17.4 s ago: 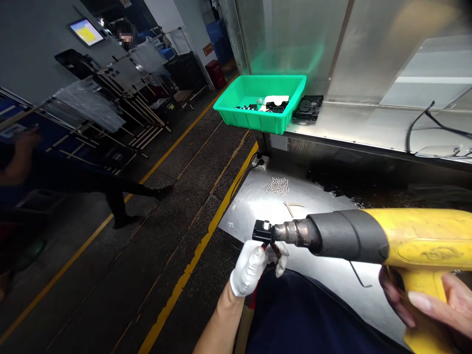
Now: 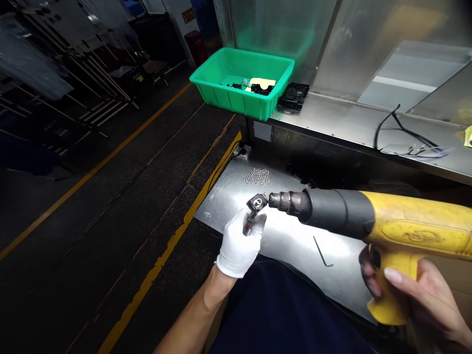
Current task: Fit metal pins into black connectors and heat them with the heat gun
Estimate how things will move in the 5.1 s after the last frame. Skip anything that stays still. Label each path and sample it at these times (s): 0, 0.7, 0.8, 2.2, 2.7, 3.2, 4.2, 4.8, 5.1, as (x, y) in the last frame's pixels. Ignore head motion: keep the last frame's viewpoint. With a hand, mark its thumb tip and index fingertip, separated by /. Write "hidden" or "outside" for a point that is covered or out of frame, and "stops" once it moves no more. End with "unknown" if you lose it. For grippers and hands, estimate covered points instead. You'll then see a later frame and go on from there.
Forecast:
yellow heat gun: (387, 224) (387, 224) (386, 225) (376, 220) (234, 203) (237, 200) (241, 195) stops
red-handled pliers: (250, 221) (253, 220) (253, 220) (245, 221) (187, 258) (181, 244) (299, 249) (289, 244) (285, 245)
black connector: (257, 203) (261, 202) (261, 202) (250, 202) (189, 238) (186, 228) (310, 235) (306, 232) (302, 236)
metal hex key: (321, 254) (321, 254) (321, 254) (321, 254) (321, 254) (321, 254) (343, 230) (350, 252) (341, 251)
left hand: (263, 219)/(261, 222) (265, 218)/(264, 213) (265, 218)/(264, 212) (257, 220)/(253, 229) (200, 247)/(202, 262) (195, 237)/(196, 251) (307, 256)/(298, 263) (300, 250)/(284, 254) (296, 252)/(280, 248)
right hand: (388, 267)/(369, 248) (385, 268)/(369, 252) (385, 268)/(370, 252) (369, 254)/(356, 236) (235, 214)/(237, 214) unknown

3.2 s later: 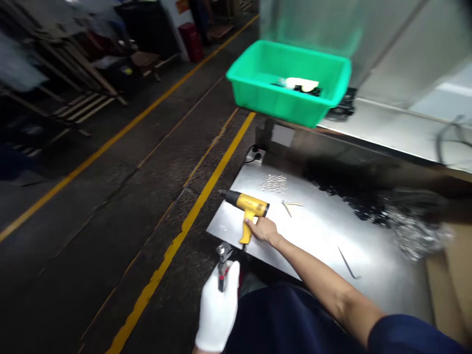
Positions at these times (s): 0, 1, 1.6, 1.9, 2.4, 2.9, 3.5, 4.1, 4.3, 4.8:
yellow heat gun: (264, 211) (256, 203) stops
red-handled pliers: (222, 272) (390, 283) (377, 277) (367, 277) (363, 272) (357, 266) (350, 252) (353, 256) (351, 262) (346, 270)
black connector: (224, 251) (395, 263) (390, 260) (381, 263) (379, 260) (370, 251) (359, 238) (364, 242) (364, 251) (361, 261)
metal hex key: (347, 265) (384, 242) (436, 279) (421, 277) (416, 274) (402, 265) (384, 256) (390, 260) (395, 265) (393, 271)
left hand: (239, 263)/(239, 280) (410, 294)/(387, 299) (397, 286)/(369, 288) (389, 288)/(356, 278) (386, 283)/(351, 271) (368, 269)/(351, 275) (355, 257)/(347, 273) (359, 261)/(348, 276) (357, 266)/(346, 279) (354, 275)/(338, 281)

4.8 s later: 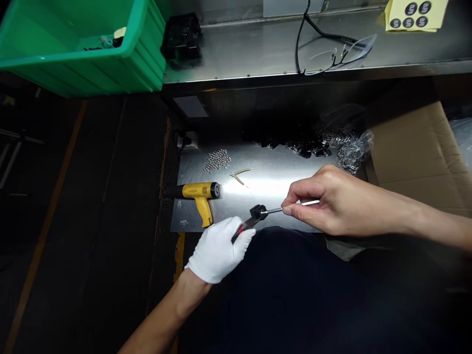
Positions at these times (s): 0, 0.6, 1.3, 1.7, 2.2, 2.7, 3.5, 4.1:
red-handled pliers: (244, 227) (246, 231) (253, 240) (224, 219) (227, 234) (231, 240) (295, 214) (359, 254)
black connector: (259, 212) (261, 218) (271, 229) (222, 206) (228, 219) (234, 225) (306, 207) (373, 241)
metal hex key: (291, 206) (293, 210) (298, 222) (295, 197) (274, 208) (276, 217) (309, 225) (361, 270)
left hand: (250, 229)/(237, 240) (253, 232)/(238, 243) (262, 243)/(244, 248) (225, 211)/(232, 225) (228, 234)/(237, 244) (229, 241)/(245, 252) (305, 219)/(295, 233) (365, 251)/(363, 252)
right hand: (294, 214)/(293, 220) (293, 215)/(295, 224) (299, 228)/(305, 233) (293, 191)/(295, 195) (273, 213)/(273, 214) (276, 224)/(276, 224) (306, 232)/(305, 229) (359, 271)/(354, 269)

